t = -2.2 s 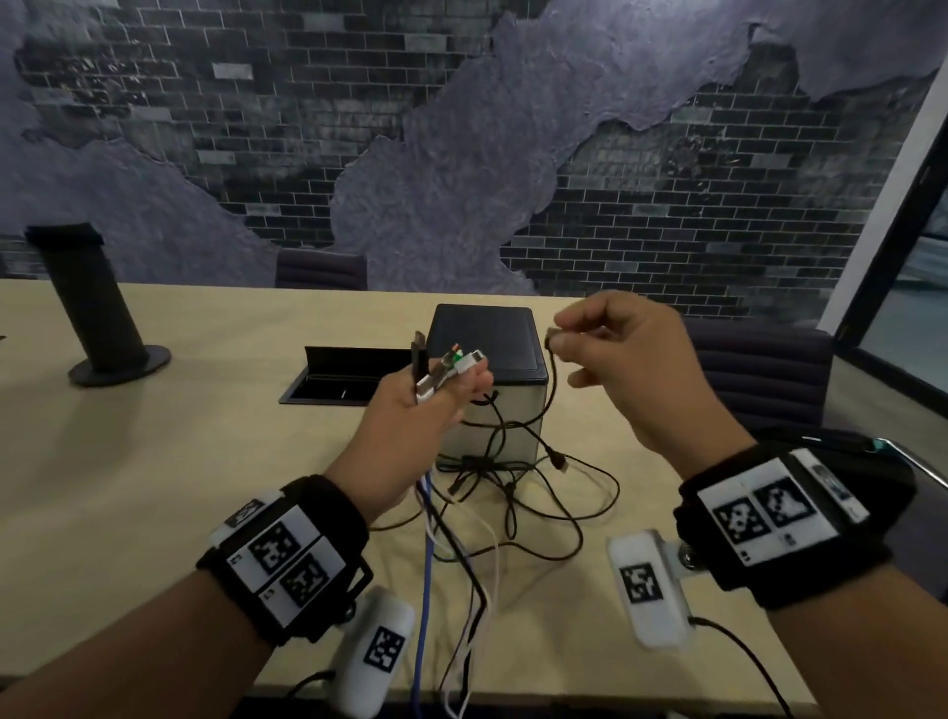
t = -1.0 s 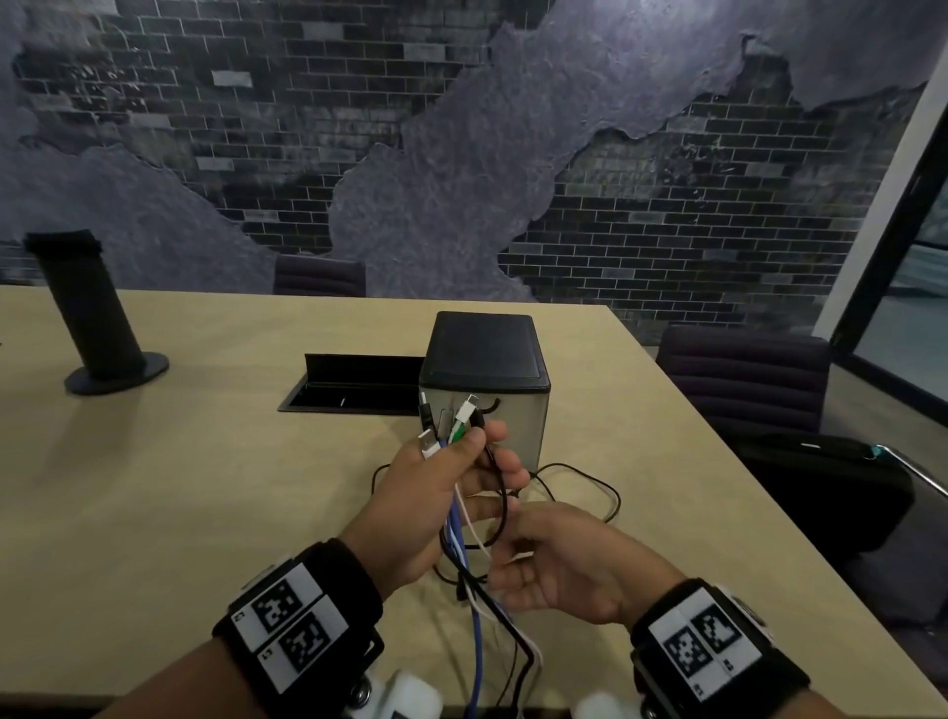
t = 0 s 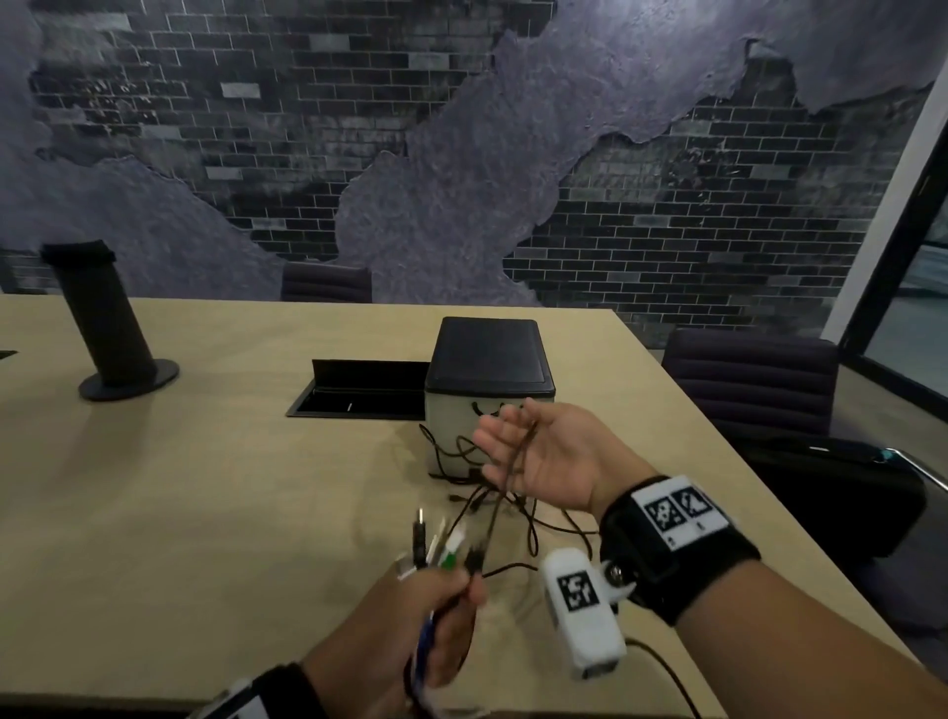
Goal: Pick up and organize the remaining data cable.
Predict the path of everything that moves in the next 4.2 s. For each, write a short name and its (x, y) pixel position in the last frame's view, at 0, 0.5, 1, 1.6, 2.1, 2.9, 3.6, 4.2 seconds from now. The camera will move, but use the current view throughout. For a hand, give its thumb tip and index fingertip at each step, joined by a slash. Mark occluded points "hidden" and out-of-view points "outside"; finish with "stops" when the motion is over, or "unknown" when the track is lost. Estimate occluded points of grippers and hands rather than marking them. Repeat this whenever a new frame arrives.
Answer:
bundle of mixed-color data cables: (438, 578) (453, 483) (434, 654) (450, 496) (479, 514) (357, 486) (391, 458) (454, 461)
black data cable: (504, 482) (491, 535) (529, 511) (535, 506) (522, 544) (408, 613) hidden hidden
black data cable: (496, 539) (496, 539) (496, 539) (496, 539) (496, 539) (496, 539) (548, 528) (510, 513)
left hand: (472, 579)/(480, 607) (496, 491)/(498, 490) (486, 663)/(456, 636) (491, 486)/(492, 501) (517, 527)/(503, 536) (397, 478)/(402, 493) (416, 420)/(457, 442) (478, 430)/(505, 444)
right hand: (523, 406)/(501, 415) (493, 454)/(460, 462) (535, 447)/(522, 450) (520, 470)/(499, 472) (506, 483)/(485, 483) (495, 691)/outside (588, 484)/(585, 494) (489, 510)/(500, 510)

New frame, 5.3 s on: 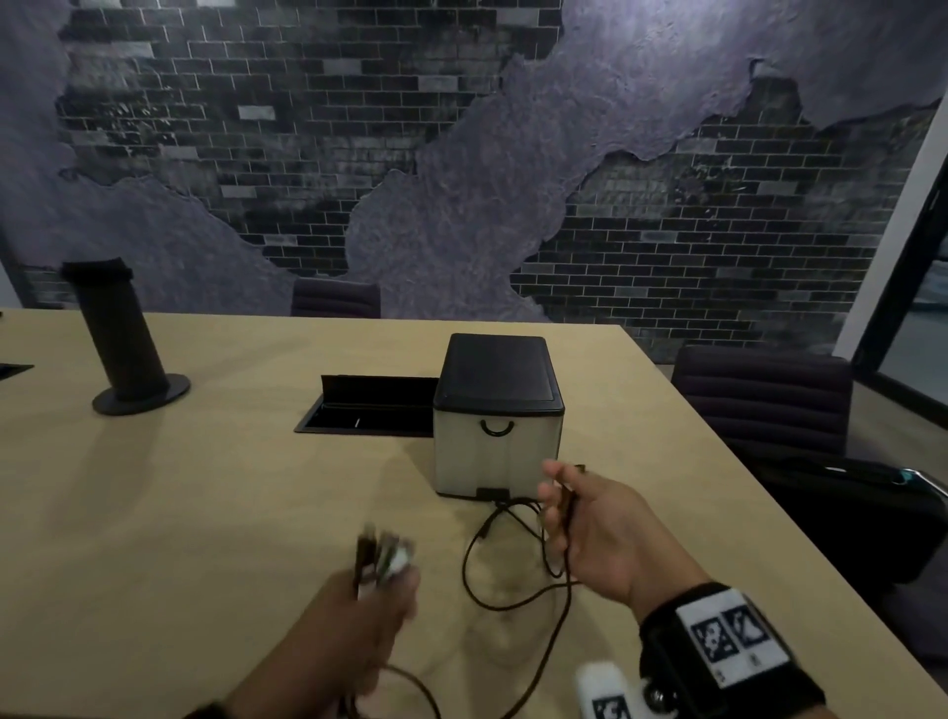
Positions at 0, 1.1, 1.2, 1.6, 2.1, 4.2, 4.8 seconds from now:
bundle of mixed-color data cables: (379, 571) (448, 506) (483, 498) (494, 530) (463, 495) (452, 614) (394, 507)
black data cable: (563, 578) (528, 537) (515, 538) (530, 552) (533, 553) (601, 591) (448, 606)
short dark data cable: (496, 571) (496, 571) (496, 571) (496, 571) (496, 571) (496, 571) (592, 587)
left hand: (423, 549)/(420, 599) (491, 521)/(484, 525) (521, 514)/(531, 505) (547, 558)/(540, 517) (494, 510)/(492, 515) (476, 612)/(479, 594) (426, 476)/(451, 512)
right hand: (564, 472)/(545, 467) (542, 463)/(521, 460) (520, 472)/(493, 469) (510, 487)/(485, 487) (531, 482)/(511, 470) (578, 479)/(560, 481) (603, 539)/(620, 552)

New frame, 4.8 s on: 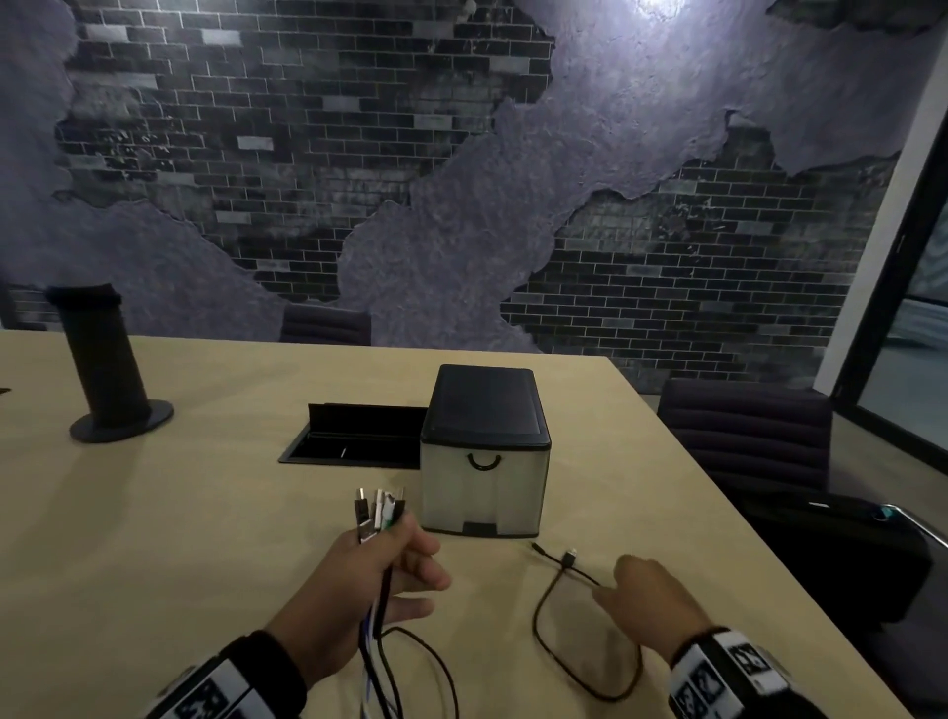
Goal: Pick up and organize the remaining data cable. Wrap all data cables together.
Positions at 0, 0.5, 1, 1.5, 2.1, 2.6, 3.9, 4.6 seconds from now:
bundle of mixed-color data cables: (378, 546) (440, 527) (442, 515) (425, 567) (346, 532) (473, 493) (468, 671) (458, 612)
short dark data cable: (578, 630) (558, 562) (494, 578) (545, 591) (406, 652) hidden hidden hidden
left hand: (411, 513)/(435, 551) (464, 499)/(494, 516) (470, 485)/(491, 499) (459, 561)/(472, 591) (372, 500)/(385, 522) (511, 463)/(524, 502) (502, 703)/outside (517, 580)/(540, 599)
right hand: (590, 579)/(607, 593) (550, 544)/(568, 556) (497, 596)/(545, 615) (542, 558)/(529, 560) (482, 589)/(481, 618) (434, 594)/(444, 532) (479, 707)/(506, 710) (471, 663)/(439, 591)

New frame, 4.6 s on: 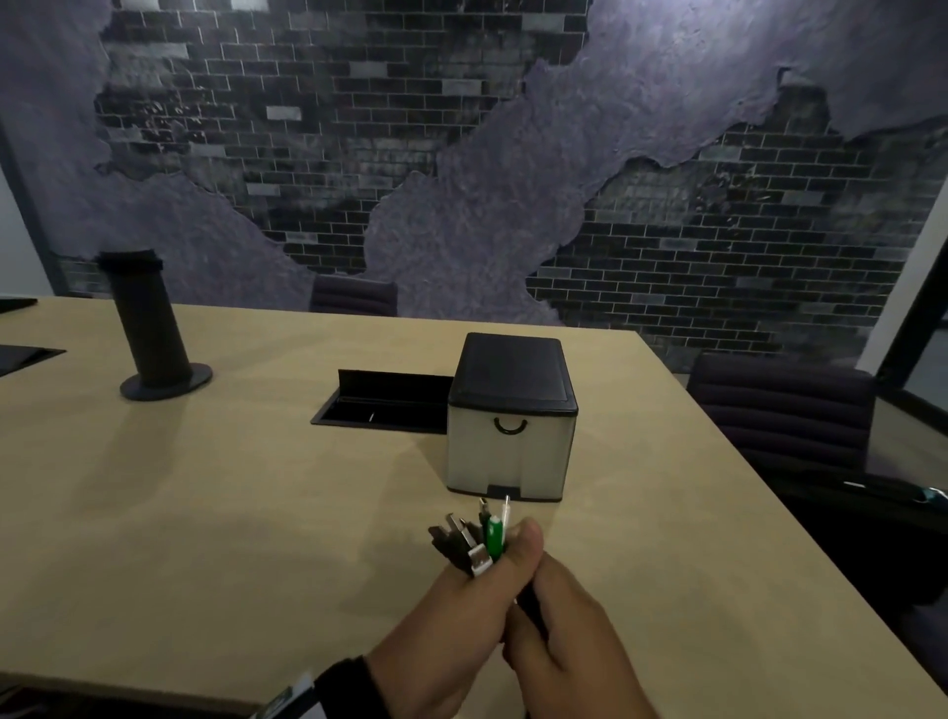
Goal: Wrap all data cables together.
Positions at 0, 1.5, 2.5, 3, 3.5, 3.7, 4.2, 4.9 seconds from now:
bundle of mixed-color data cables: (486, 556) (463, 650) (447, 508) (450, 559) (469, 568) (469, 519) (472, 510) (413, 475)
left hand: (544, 528)/(566, 549) (511, 696)/(482, 660) (492, 479)/(517, 482) (491, 524)/(468, 580) (490, 619)/(489, 586) (494, 506)/(500, 517) (504, 501)/(525, 489) (452, 466)/(463, 477)
right hand: (498, 603)/(468, 534) (476, 648)/(479, 648) (459, 639)/(470, 649) (504, 675)/(506, 695) (506, 579)/(525, 594) (500, 568)/(496, 573) (523, 565)/(486, 552) (553, 559)/(586, 479)

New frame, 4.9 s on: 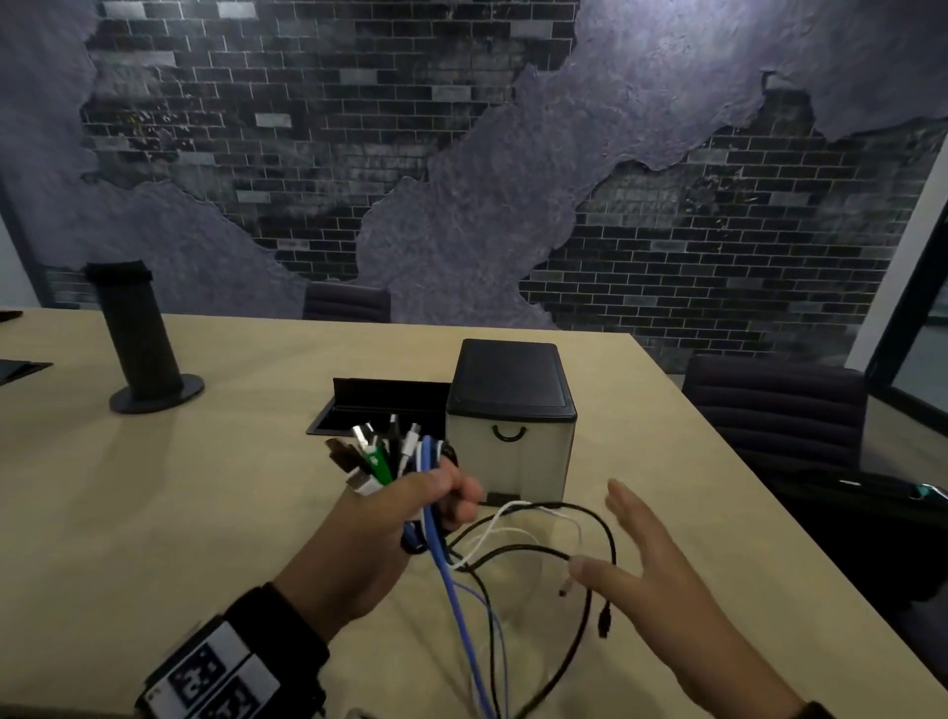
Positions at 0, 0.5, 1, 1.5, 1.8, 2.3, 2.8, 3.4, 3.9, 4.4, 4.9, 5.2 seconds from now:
bundle of mixed-color data cables: (415, 489) (430, 489) (477, 621) (454, 553) (444, 537) (447, 505) (439, 494) (440, 532) (485, 683) (474, 542) (441, 490) (436, 490)
left hand: (454, 479)/(466, 490) (474, 478)/(467, 493) (525, 678)/(546, 657) (472, 512)/(494, 529) (505, 512)/(507, 538) (480, 473)/(504, 488) (475, 451)/(500, 468) (464, 473)/(464, 528) outside (508, 530)/(506, 544) (494, 490)/(505, 462) (463, 476)/(482, 463)
right hand: (559, 570)/(589, 487) (448, 627)/(458, 643) (508, 593)/(537, 594) (491, 545)/(473, 541) (456, 601)/(443, 526) (462, 666)/(467, 669) (471, 702)/(458, 580) (452, 683)/(480, 696) (518, 676)/(559, 664) (495, 588)/(476, 547) (466, 672)/(486, 661) outside/(480, 599)

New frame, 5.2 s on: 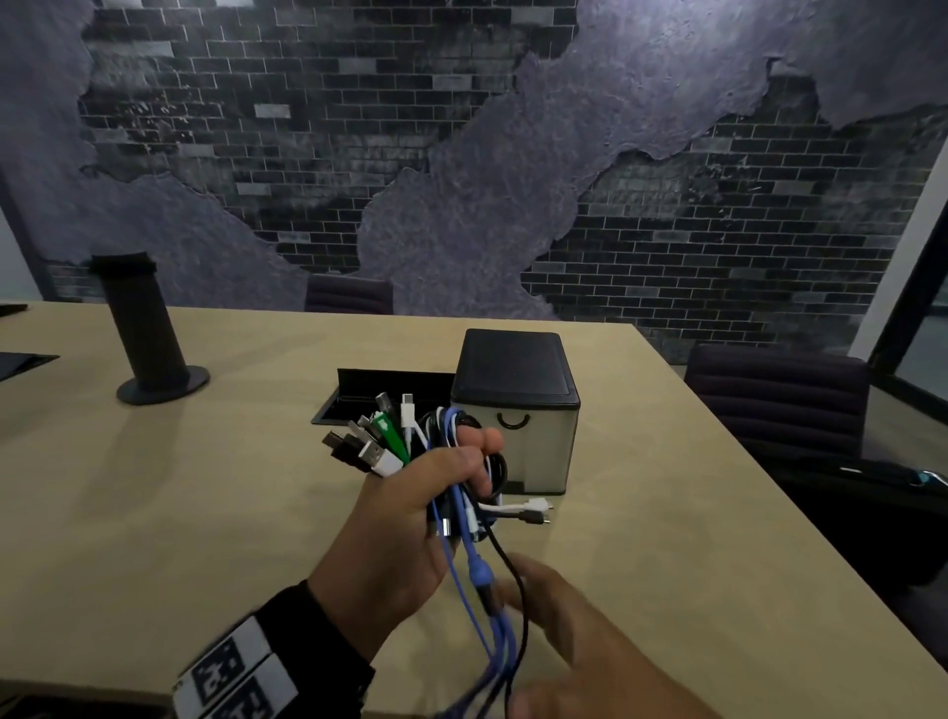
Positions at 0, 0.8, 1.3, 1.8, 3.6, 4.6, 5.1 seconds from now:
bundle of mixed-color data cables: (444, 471) (451, 607) (461, 558) (462, 517) (477, 615) (454, 524) (437, 501)
left hand: (470, 457)/(489, 445) (469, 662)/(504, 675) (497, 611)/(474, 602) (508, 535)/(519, 483) (515, 695)/(513, 627) (476, 501)/(494, 496) (478, 504)/(474, 491)
right hand: outside/(487, 579) (510, 681)/(520, 675) (529, 586)/(545, 597) (522, 601)/(498, 592) (579, 487)/(566, 485) (471, 608)/(476, 572) (480, 585)/(436, 656)

